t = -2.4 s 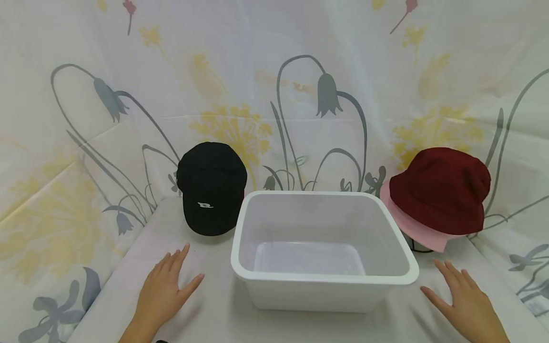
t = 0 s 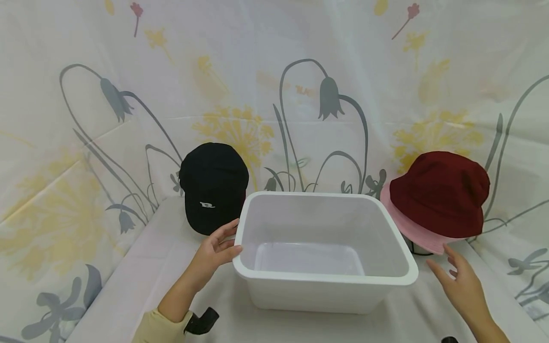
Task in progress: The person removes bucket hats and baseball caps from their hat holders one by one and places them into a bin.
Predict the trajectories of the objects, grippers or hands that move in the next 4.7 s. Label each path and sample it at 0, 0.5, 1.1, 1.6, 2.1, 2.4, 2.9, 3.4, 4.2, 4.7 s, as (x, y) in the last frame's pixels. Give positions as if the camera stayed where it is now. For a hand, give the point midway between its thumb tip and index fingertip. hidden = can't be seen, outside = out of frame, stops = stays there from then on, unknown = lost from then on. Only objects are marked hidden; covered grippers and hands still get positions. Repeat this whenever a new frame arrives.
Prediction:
right hand: (439, 251) (442, 237) (448, 227) (453, 221) (460, 215) (464, 209) (462, 204) (471, 196) (477, 195) (483, 191)

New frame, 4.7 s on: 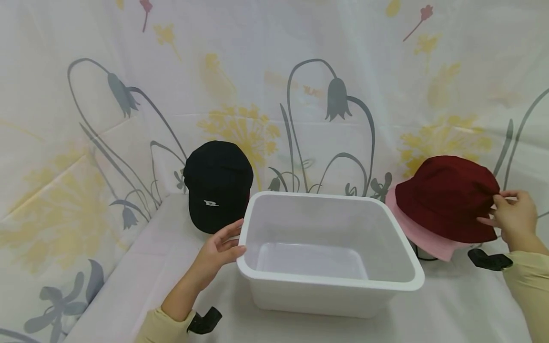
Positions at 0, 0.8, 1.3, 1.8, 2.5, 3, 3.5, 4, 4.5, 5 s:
maroon bucket hat: (448, 197) (454, 185) (461, 173) (462, 167) (457, 165) (445, 163) (430, 166) (415, 170) (391, 181) (372, 192)
right hand: (492, 197) (501, 175) (511, 162) (514, 154) (511, 150) (503, 150) (489, 150) (471, 154) (446, 162) (422, 169)

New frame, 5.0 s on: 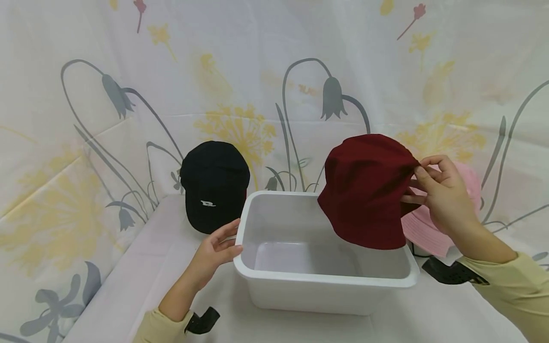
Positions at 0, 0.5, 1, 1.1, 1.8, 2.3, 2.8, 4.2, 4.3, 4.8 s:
maroon bucket hat: (367, 191) (348, 197) (326, 209) (321, 215) (301, 232) (293, 237) (291, 240) (270, 256) (270, 256) (275, 256)
right hand: (416, 167) (394, 173) (370, 183) (364, 186) (329, 202) (313, 221) (305, 228) (277, 268) (278, 267) (284, 254)

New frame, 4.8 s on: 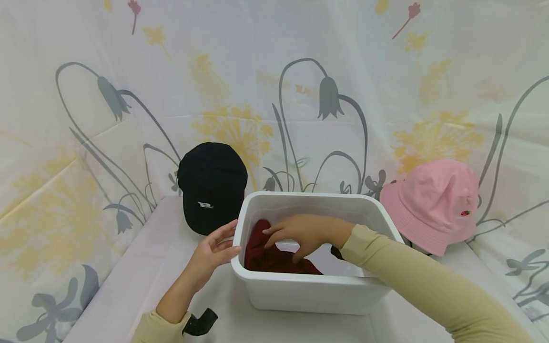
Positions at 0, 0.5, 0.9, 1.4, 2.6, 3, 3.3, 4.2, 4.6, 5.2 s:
right hand: (282, 254) (287, 240) (299, 233) (319, 223) (381, 217) (396, 216) (405, 214) (430, 214) (446, 206) (456, 197)

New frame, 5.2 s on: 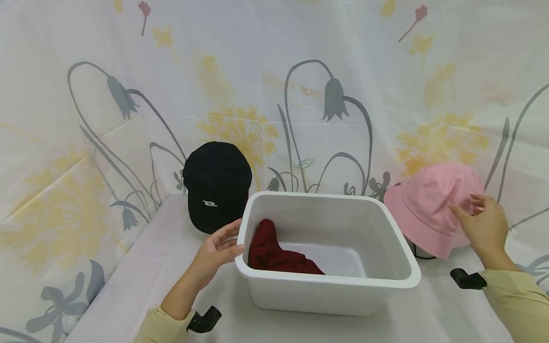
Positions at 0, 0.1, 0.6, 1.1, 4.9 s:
pink bucket hat: (437, 206) (437, 206) (435, 206) (436, 204) (435, 183)
right hand: (462, 200) (462, 199) (457, 197) (467, 196) (501, 150)

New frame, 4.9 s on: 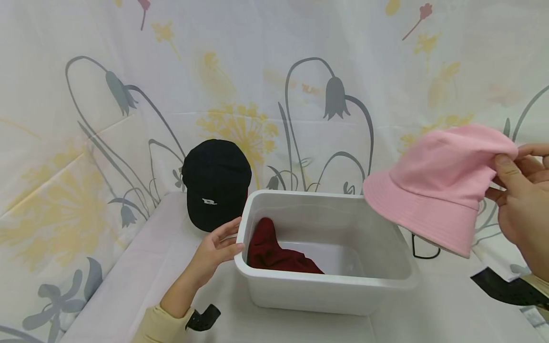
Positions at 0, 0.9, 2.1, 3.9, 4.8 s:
pink bucket hat: (440, 186) (380, 207) (317, 214) (296, 238) (293, 248)
right hand: (503, 151) (424, 173) (326, 212) (279, 251) (296, 252)

